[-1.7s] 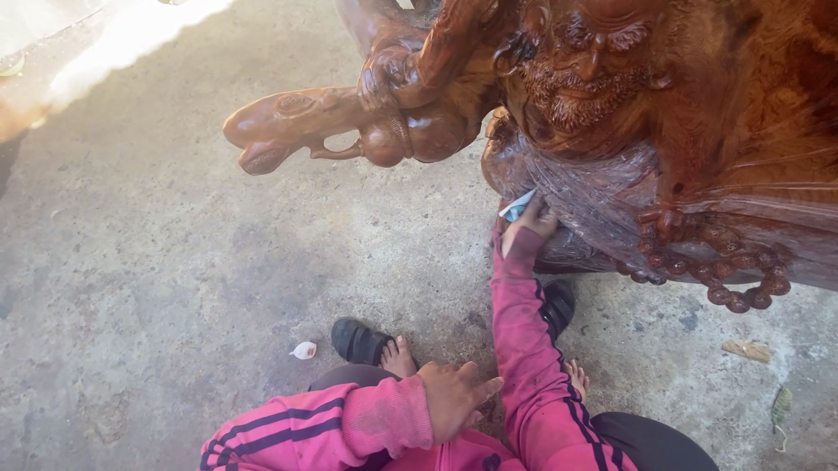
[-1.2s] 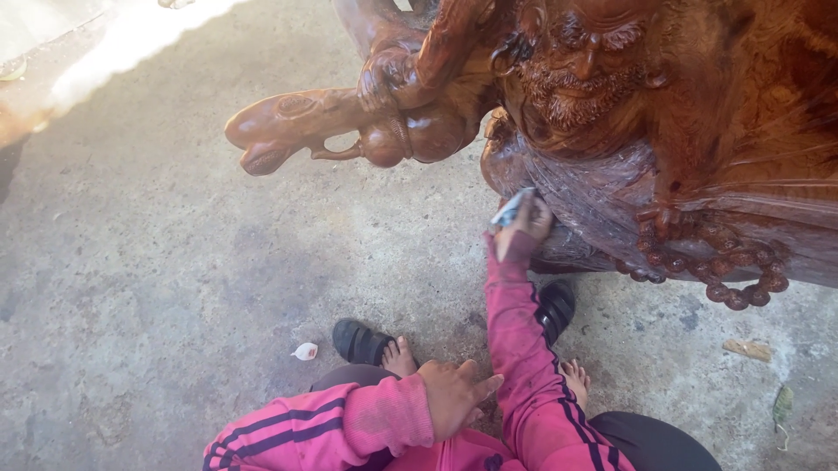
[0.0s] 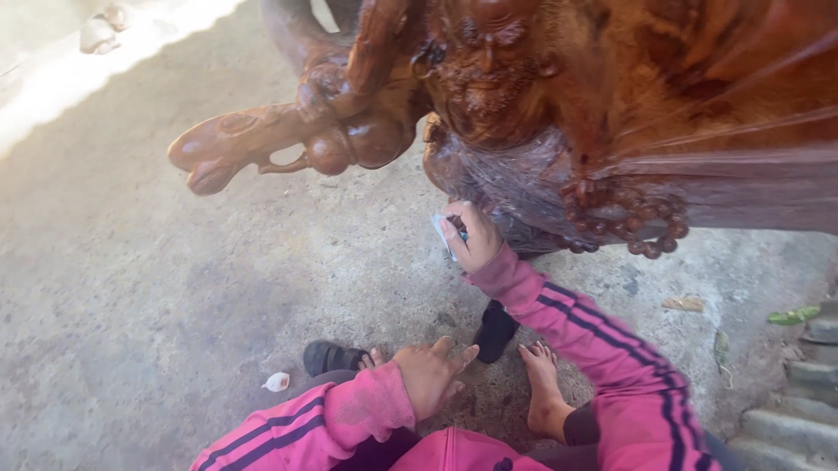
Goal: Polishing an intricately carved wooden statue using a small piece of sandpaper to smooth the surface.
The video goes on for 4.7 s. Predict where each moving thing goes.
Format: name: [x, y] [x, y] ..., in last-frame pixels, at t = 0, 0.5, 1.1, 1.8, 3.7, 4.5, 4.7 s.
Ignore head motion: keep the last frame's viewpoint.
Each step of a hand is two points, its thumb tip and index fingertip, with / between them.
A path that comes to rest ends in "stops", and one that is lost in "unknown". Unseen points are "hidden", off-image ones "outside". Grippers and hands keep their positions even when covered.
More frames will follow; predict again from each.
small folded light-blue sandpaper: [445, 233] hidden hidden hidden hidden [824, 105] [682, 138]
left hand: [455, 387]/[473, 346] [526, 249]/[549, 208] [556, 249]/[563, 218] [562, 257]/[566, 245] [566, 247]/[587, 219] [567, 256]/[582, 218] [568, 259]/[585, 220]
right hand: [445, 226]/[445, 212] [660, 194]/[665, 188] [637, 157]/[632, 155] [761, 143]/[768, 161] outside outside/[832, 110] [704, 130]/[690, 151]

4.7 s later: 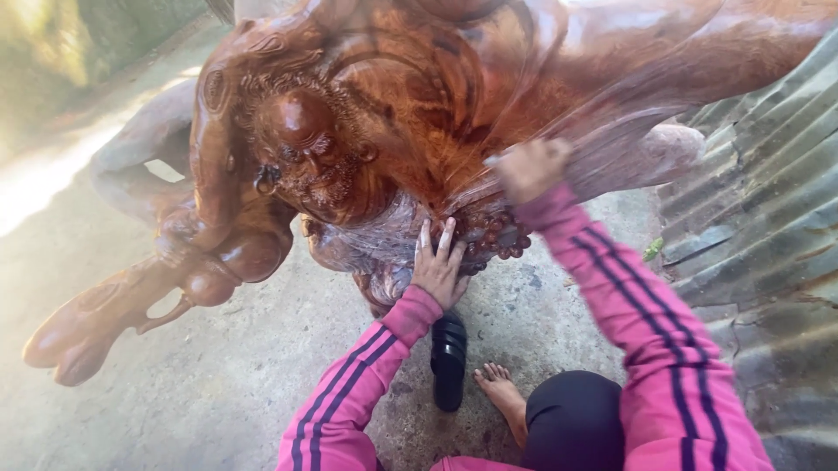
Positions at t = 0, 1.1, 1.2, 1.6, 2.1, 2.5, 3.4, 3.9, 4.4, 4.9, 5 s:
small folded light-blue sandpaper: [492, 162] [458, 187] [472, 182] [449, 198] [463, 241] [447, 215] [454, 196] [434, 231] [444, 219] [453, 195] [461, 192]
left hand: [467, 279]/[465, 243] [467, 278]/[459, 240] [467, 279]/[461, 240] [467, 284]/[464, 244] [465, 253]/[457, 242] [443, 220]/[441, 215] [451, 198]/[447, 201] [457, 242]/[440, 222] [448, 223]/[448, 203] [447, 206]/[451, 197] [453, 201]/[458, 193]
right hand: [502, 152]/[502, 169] [467, 186]/[469, 194] [487, 165]/[490, 180] [455, 189]/[454, 192] [464, 234]/[468, 234] [479, 226]/[482, 211] [482, 221]/[486, 217] stops

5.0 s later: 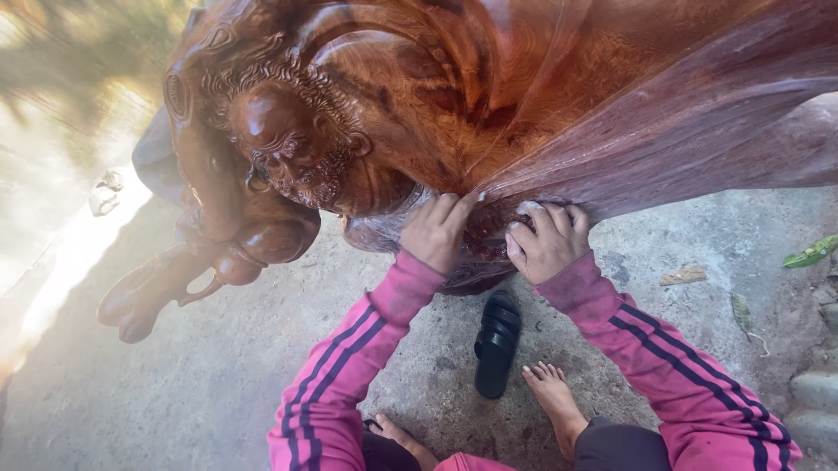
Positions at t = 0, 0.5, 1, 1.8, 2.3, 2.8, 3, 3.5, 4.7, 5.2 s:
small folded light-blue sandpaper: [479, 196] [472, 203] [474, 191] [461, 205] [448, 224] [469, 211] [490, 197] [474, 212] [423, 226] [521, 174]
left hand: [468, 207]/[476, 197] [459, 205]/[468, 200] [469, 195]/[470, 199] [456, 209]/[455, 214] [439, 226]/[439, 229] [467, 217]/[464, 219] [481, 203]/[479, 208] [464, 214]/[462, 222] [428, 228]/[426, 230] [510, 175]/[504, 185]

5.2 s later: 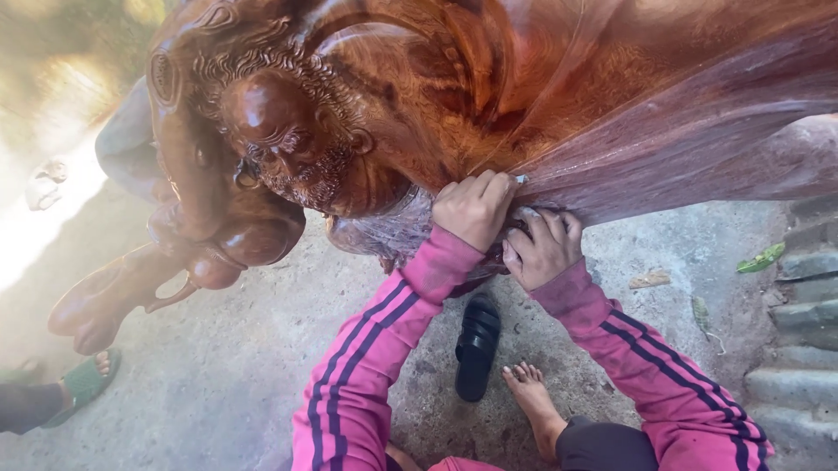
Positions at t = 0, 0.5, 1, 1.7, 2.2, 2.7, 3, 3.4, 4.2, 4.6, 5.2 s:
small folded light-blue sandpaper: [519, 179] [554, 160] [546, 168] [555, 163] [456, 251] [497, 278] [611, 205] [588, 207] [544, 211] [521, 213] hidden
left hand: [508, 180]/[501, 190] [543, 162]/[532, 167] [539, 167]/[525, 176] [546, 160]/[531, 173] [457, 246]/[452, 246] [490, 284]/[490, 272] [483, 263]/[471, 229] [488, 274]/[484, 234] [473, 265]/[485, 234] stops
right hand: [503, 240]/[511, 234] [505, 240]/[512, 234] [505, 240]/[512, 235] [507, 240]/[514, 236] [499, 247]/[504, 236] [502, 274]/[507, 265] [598, 200]/[603, 202] [595, 203]/[605, 211] [488, 209]/[517, 195] [499, 209]/[507, 156] [512, 198]/[492, 150]

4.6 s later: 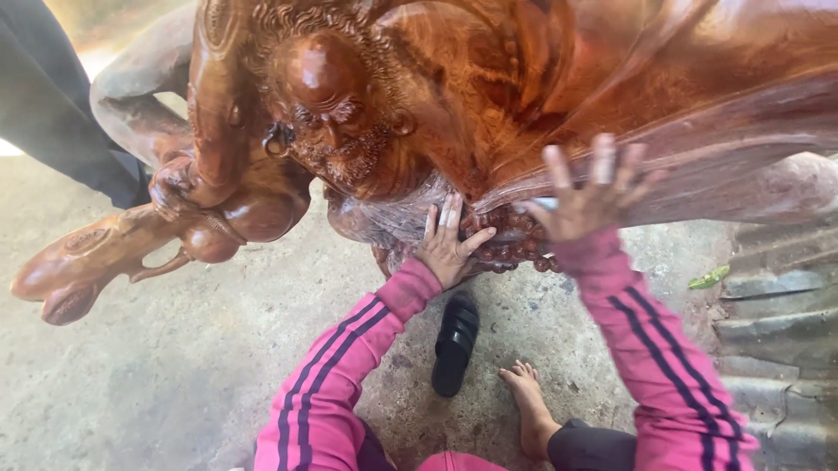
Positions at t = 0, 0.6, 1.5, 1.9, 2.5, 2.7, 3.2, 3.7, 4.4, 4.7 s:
small folded light-blue sandpaper: [542, 204] hidden hidden [594, 200] [669, 189] [576, 201] [694, 185] [701, 186] [562, 191] [713, 173]
left hand: [475, 258]/[495, 230] [481, 255]/[496, 224] [486, 265]/[491, 226] [483, 267]/[491, 225] [480, 268]/[488, 224] stops
right hand: [517, 200]/[538, 147] [525, 192]/[520, 142] [537, 196]/[543, 149] [555, 202]/[606, 141] [623, 186]/[726, 124] [545, 199]/[600, 150] [651, 147]/[826, 143] [664, 159]/[799, 161] [584, 185]/[593, 195] [715, 161]/[719, 180]

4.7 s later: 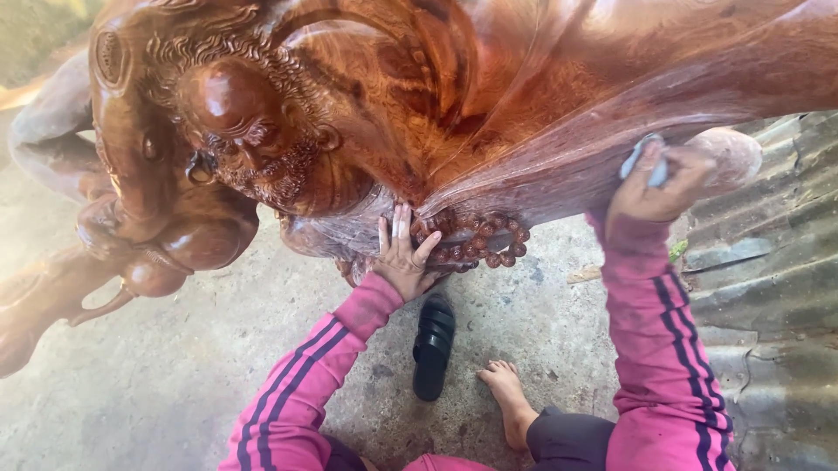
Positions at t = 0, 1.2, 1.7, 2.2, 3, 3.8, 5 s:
small folded light-blue sandpaper: [644, 161] hidden hidden hidden [508, 188] [575, 163] [536, 172]
left hand: [437, 274]/[441, 231] [452, 291]/[450, 239] [429, 225]/[422, 201] [477, 285]/[481, 237] [434, 285]/[446, 234] [438, 278]/[443, 229] [435, 275]/[435, 227]

